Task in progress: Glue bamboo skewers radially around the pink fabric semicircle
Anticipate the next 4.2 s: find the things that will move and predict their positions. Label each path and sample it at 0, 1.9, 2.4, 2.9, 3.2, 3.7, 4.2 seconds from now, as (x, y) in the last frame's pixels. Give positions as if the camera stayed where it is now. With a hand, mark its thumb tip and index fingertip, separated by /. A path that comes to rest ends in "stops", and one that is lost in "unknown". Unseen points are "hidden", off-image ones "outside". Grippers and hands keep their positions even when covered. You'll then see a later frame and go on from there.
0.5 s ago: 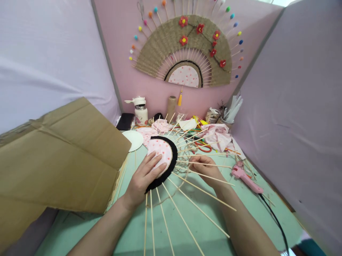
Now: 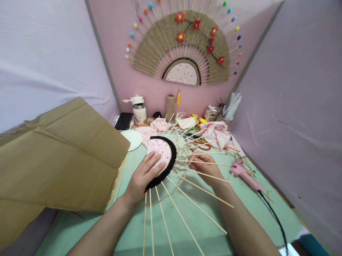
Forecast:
pink semicircle fan with bamboo skewer ribs: (166, 162) hidden (159, 156) (157, 155) (158, 155) (160, 155) (167, 161)
loose jute twine: (184, 162) (181, 150) (184, 154) (184, 152) (186, 151) (193, 153) (189, 153)
right hand: (189, 158)/(190, 163) (184, 154)/(183, 148) (193, 154)/(193, 146) (196, 149)/(200, 143) (197, 147)/(204, 142) (200, 145)/(204, 144) (189, 149)/(190, 150)

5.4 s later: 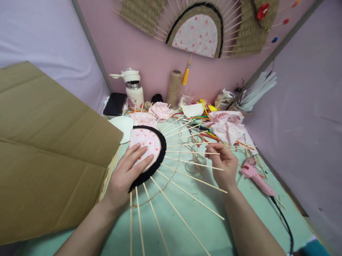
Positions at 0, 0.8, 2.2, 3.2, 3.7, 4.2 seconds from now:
pink semicircle fan with bamboo skewer ribs: (156, 156) (161, 159) (165, 162) stops
pink hot glue gun: (254, 175) (252, 170) (261, 163) (277, 166) (286, 167) (288, 174)
left hand: (146, 175)/(153, 157) (146, 174)/(157, 158) (149, 174)/(164, 166) stops
right hand: (209, 147)/(207, 147) (251, 175)/(256, 174) (259, 169)/(260, 164) unknown

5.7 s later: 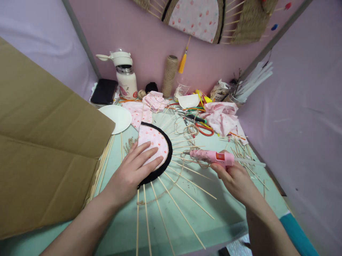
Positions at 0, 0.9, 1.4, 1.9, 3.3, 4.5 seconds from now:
pink hot glue gun: (215, 158) (214, 158) (219, 161) (264, 159) (253, 164) (253, 164)
left hand: (147, 169)/(162, 159) (147, 168)/(162, 159) (148, 168)/(162, 159) (149, 170)/(163, 158) (151, 176)/(165, 158) (153, 180)/(164, 159)
right hand: (211, 162)/(210, 170) (210, 162)/(209, 170) (213, 165)/(213, 171) (257, 159)/(257, 159) (188, 151)/(189, 152) (189, 147)/(189, 150)

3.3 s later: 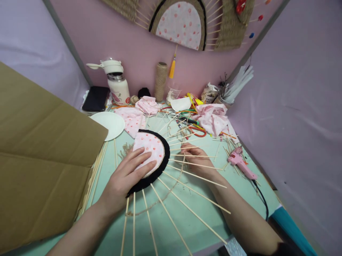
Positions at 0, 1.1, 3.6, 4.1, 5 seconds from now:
pink semicircle fan with bamboo skewer ribs: (160, 161) (160, 161) hidden (132, 148) (130, 159)
pink hot glue gun: (240, 162) (240, 162) (252, 148) (249, 144) (206, 155)
loose jute twine: (184, 144) (186, 142) (168, 152) stops
right hand: (180, 153)/(182, 154) (181, 149)/(182, 152) (254, 153)/(249, 150) (251, 153)/(233, 148) (200, 166)/(192, 157)

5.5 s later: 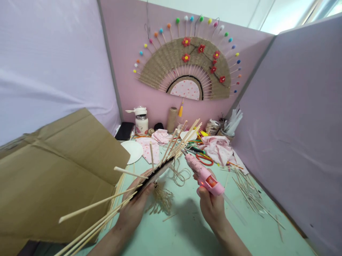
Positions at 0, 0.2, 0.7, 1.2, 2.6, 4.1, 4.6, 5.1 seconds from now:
pink hot glue gun: (204, 176) (204, 176) (204, 175) (204, 175) (204, 179) (204, 179) (204, 180) (221, 179)
right hand: (198, 183)/(193, 179) (197, 182)/(193, 180) (197, 182)/(192, 179) (197, 181)/(192, 166) (198, 187)/(191, 178) (197, 187)/(189, 175) (196, 186)/(190, 172) (215, 183)/(213, 177)

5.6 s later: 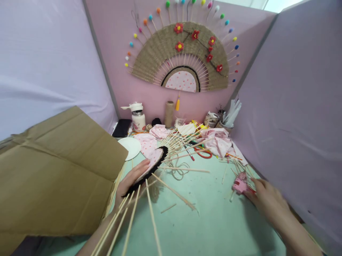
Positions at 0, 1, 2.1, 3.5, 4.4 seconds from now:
pink semicircle fan with bamboo skewer ribs: (154, 166) (166, 178) (170, 179) stops
pink hot glue gun: (242, 186) (261, 201) stops
loose jute twine: (178, 168) (198, 161) (200, 163) (193, 164) (194, 169)
left hand: (147, 181)/(150, 167) (150, 197)/(159, 179) (153, 199)/(163, 180) (156, 197)/(163, 179) (158, 195)/(166, 180)
right hand: (243, 184)/(245, 179) (216, 157)/(217, 154) (215, 152)/(216, 152) (201, 153)/(203, 152) (190, 166)/(198, 171)

